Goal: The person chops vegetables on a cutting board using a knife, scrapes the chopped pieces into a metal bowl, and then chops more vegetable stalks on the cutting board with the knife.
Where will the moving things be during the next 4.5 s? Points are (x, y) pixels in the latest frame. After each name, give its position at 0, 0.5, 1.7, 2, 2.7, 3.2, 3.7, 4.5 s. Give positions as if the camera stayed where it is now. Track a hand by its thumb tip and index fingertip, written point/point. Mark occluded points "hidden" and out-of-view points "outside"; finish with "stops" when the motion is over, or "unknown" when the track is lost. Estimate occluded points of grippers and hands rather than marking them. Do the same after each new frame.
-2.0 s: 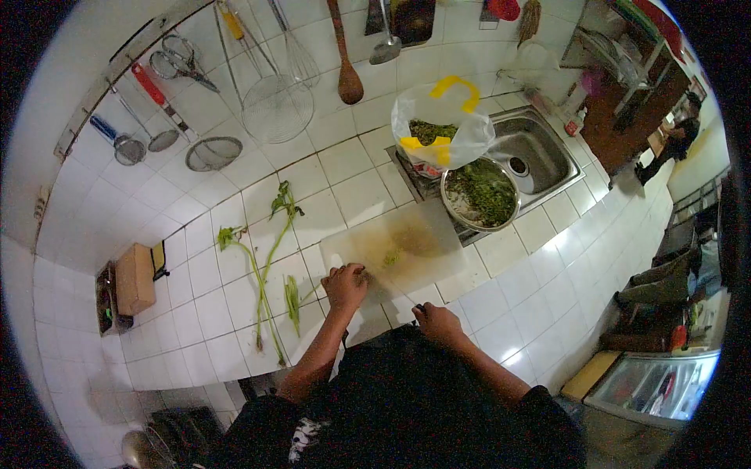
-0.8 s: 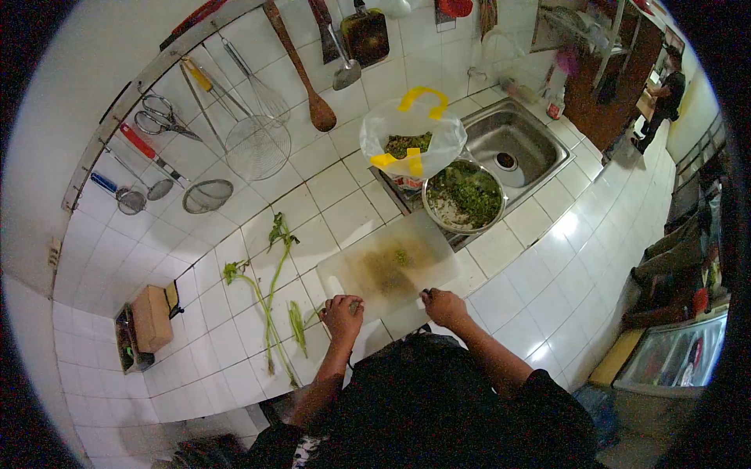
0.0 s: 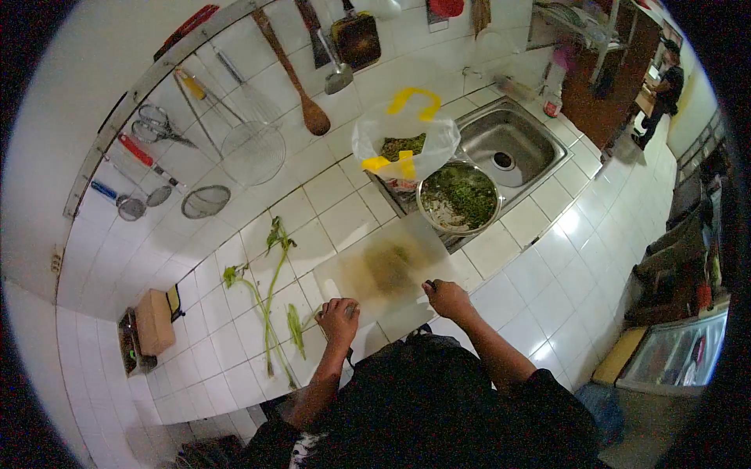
kitchen knife with black handle: (413, 272) (413, 275) (421, 284) (415, 292) (406, 289) (412, 290) (412, 291) (404, 291)
short celery stalk piece: (312, 319) (311, 321) (372, 277) (380, 275) (380, 276) stops
left hand: (358, 308)/(355, 304) (355, 312)/(352, 308) (371, 282)/(369, 278) (377, 283)/(378, 275) stops
right hand: (425, 285)/(435, 292) (441, 282)/(453, 283) (430, 299)/(441, 307) (430, 305)/(444, 314) (420, 300)/(432, 306) (428, 305)/(441, 311) (426, 307)/(440, 314) (421, 306)/(437, 310)

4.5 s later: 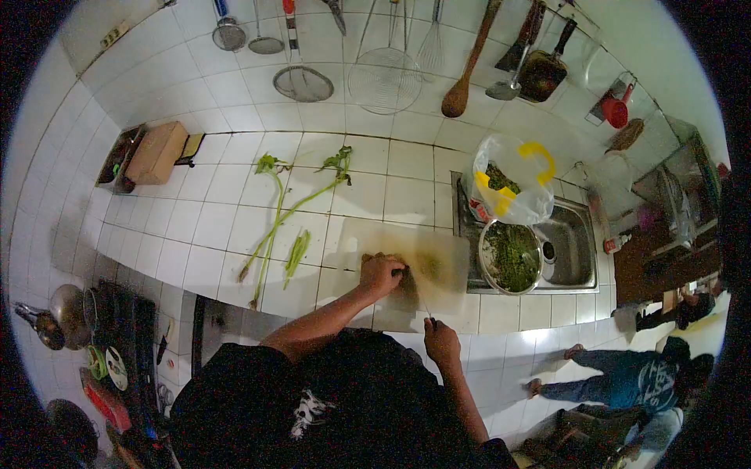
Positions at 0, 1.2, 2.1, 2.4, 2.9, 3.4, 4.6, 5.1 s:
right hand: (428, 319)/(433, 331) (439, 318)/(443, 327) (430, 321)/(436, 330) (425, 318)/(432, 323) (445, 308)/(451, 314) unknown

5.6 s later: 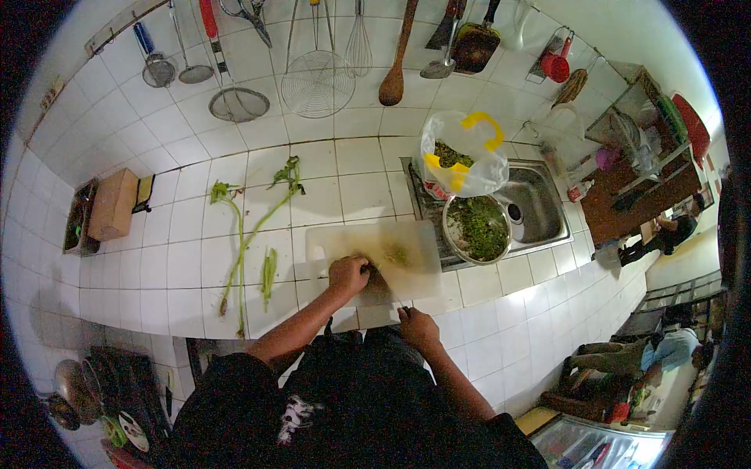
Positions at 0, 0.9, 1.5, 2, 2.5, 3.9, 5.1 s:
left hand: (367, 271)/(366, 263) (366, 272)/(365, 266) (366, 272)/(365, 267) (366, 268)/(366, 262) (366, 271)/(365, 263) (361, 285)/(359, 278) (358, 272)/(357, 260)

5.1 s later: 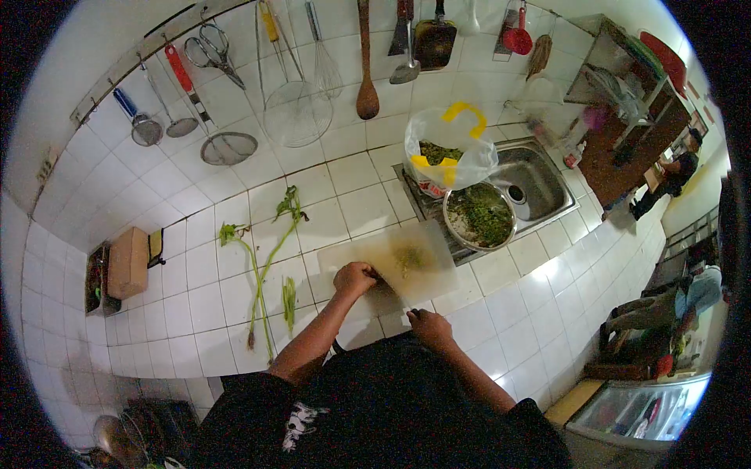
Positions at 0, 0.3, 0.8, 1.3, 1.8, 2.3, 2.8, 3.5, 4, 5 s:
kitchen knife with black handle: (397, 295) (405, 287) (408, 297) (406, 296) (406, 293) (410, 288) (411, 291) (414, 287) (404, 299) (415, 278)
left hand: (373, 283)/(370, 272) (379, 284)/(376, 277) (379, 287)/(379, 272) (381, 291)/(381, 276) (383, 290)/(383, 276) (384, 292)/(382, 280) (384, 292)/(385, 271) (388, 292)/(388, 275) (382, 292)/(382, 278) (388, 290)/(385, 280)
right hand: (409, 312)/(416, 318) (415, 304)/(424, 314) (419, 315)/(427, 325) (418, 313)/(427, 322) (417, 310)/(424, 318) (421, 307)/(430, 316) (421, 309)/(430, 319) (423, 305)/(432, 314) (418, 314)/(427, 321) (428, 295)/(436, 306)

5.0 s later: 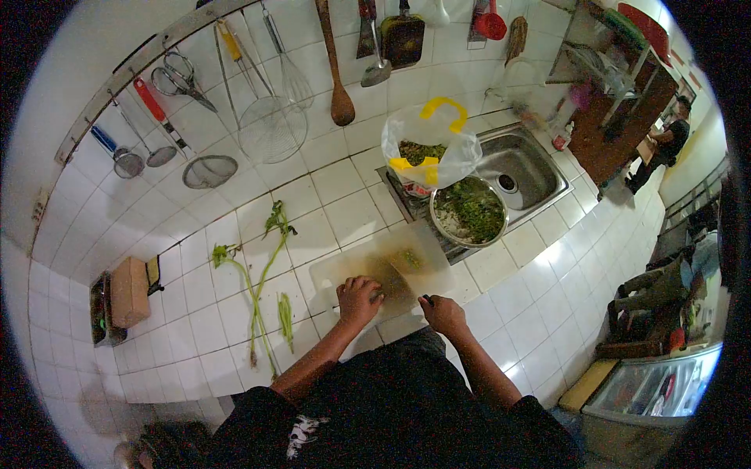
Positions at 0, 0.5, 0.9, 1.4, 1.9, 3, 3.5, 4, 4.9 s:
kitchen knife with black handle: (407, 283) (414, 279) (409, 284) (398, 272) (408, 273) (404, 298) (405, 300) (407, 296) (405, 293)
short celery stalk piece: hidden hidden (285, 311) (279, 298) (374, 264) (379, 275) stops
left hand: (382, 297)/(377, 288) (381, 296)/(377, 286) (331, 293)/(324, 284) (292, 296)/(286, 288) (371, 274)/(372, 266) (377, 280)/(375, 273) stops
right hand: (422, 299)/(432, 308) (427, 292)/(436, 302) (421, 298)/(429, 306) (412, 282)/(421, 289) (421, 284)/(429, 293) (419, 312)/(427, 319) (422, 314)/(431, 322) (421, 311)/(429, 319) (419, 307)/(429, 315)

